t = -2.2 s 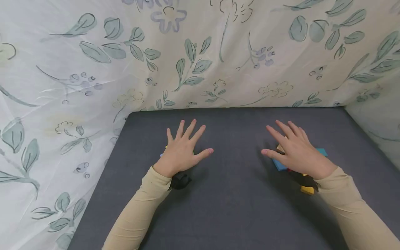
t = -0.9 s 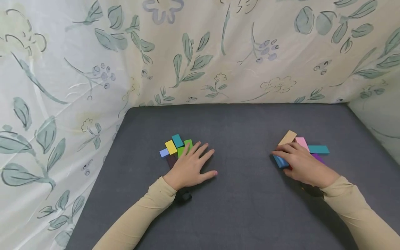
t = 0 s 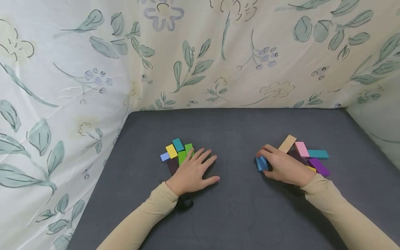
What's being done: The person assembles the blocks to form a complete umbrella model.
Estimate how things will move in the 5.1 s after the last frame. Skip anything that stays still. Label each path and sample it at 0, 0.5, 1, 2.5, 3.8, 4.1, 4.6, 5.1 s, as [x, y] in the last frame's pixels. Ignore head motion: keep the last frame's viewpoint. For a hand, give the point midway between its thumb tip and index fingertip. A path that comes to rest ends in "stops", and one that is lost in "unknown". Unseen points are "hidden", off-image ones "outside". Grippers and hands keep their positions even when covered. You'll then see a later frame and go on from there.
light blue block: [262, 163] [238, 164] [229, 163] [231, 164] [230, 163] [231, 164] hidden hidden
right hand: [262, 166] [240, 168] [230, 168] [236, 165] [286, 162] [292, 171] [295, 174] [295, 174]

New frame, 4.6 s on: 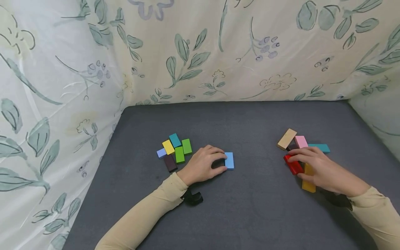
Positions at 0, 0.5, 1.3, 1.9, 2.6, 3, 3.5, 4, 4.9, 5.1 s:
red block: [293, 165] [293, 164] [264, 168] [237, 178] [231, 177] stops
right hand: [295, 171] [295, 171] [267, 174] [239, 184] [232, 183] stops

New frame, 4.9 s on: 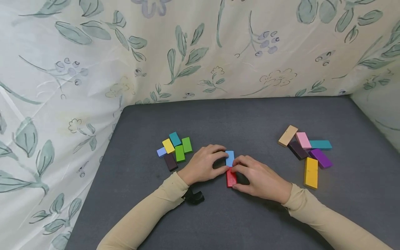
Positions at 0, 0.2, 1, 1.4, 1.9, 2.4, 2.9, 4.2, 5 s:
dark brown block: [298, 150] [298, 150] [298, 150] [298, 150] [298, 150] [296, 150] [271, 142] [227, 136] [226, 136]
right hand: [234, 181] [233, 182] [257, 171] [294, 154] [298, 156] [298, 154] [273, 145] [227, 137] [227, 138]

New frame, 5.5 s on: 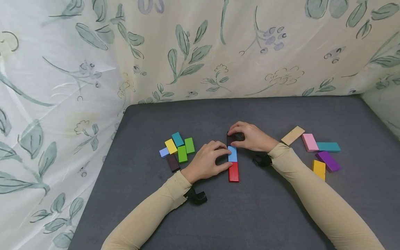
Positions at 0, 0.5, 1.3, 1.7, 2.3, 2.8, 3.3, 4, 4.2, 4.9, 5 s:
natural wood block: [292, 135] [292, 135] [292, 135] [292, 135] [292, 135] [292, 135] [291, 136] [270, 128] [256, 125] [228, 122] [226, 122]
right hand: [232, 140] [232, 140] [235, 132] [261, 122] [308, 124] [305, 132] [298, 133] [279, 129] [265, 127] [237, 123] [235, 123]

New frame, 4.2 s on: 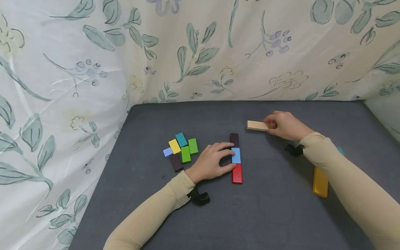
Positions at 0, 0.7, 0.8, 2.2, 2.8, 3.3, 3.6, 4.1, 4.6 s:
natural wood block: [259, 126] [232, 123] [230, 123] [222, 129] stops
right hand: [268, 129] [240, 124] [238, 124] [231, 127] [231, 128] [231, 126] [232, 120] [243, 120] [266, 143]

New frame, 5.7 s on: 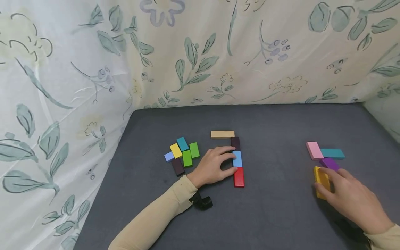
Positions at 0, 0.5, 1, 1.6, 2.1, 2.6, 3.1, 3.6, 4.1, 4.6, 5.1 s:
long yellow block: [322, 183] [317, 180] [310, 170] [285, 151] [265, 137] [250, 133] [246, 135] stops
right hand: [320, 180] [316, 181] [310, 172] [286, 152] [265, 139] [250, 134] [246, 135] stops

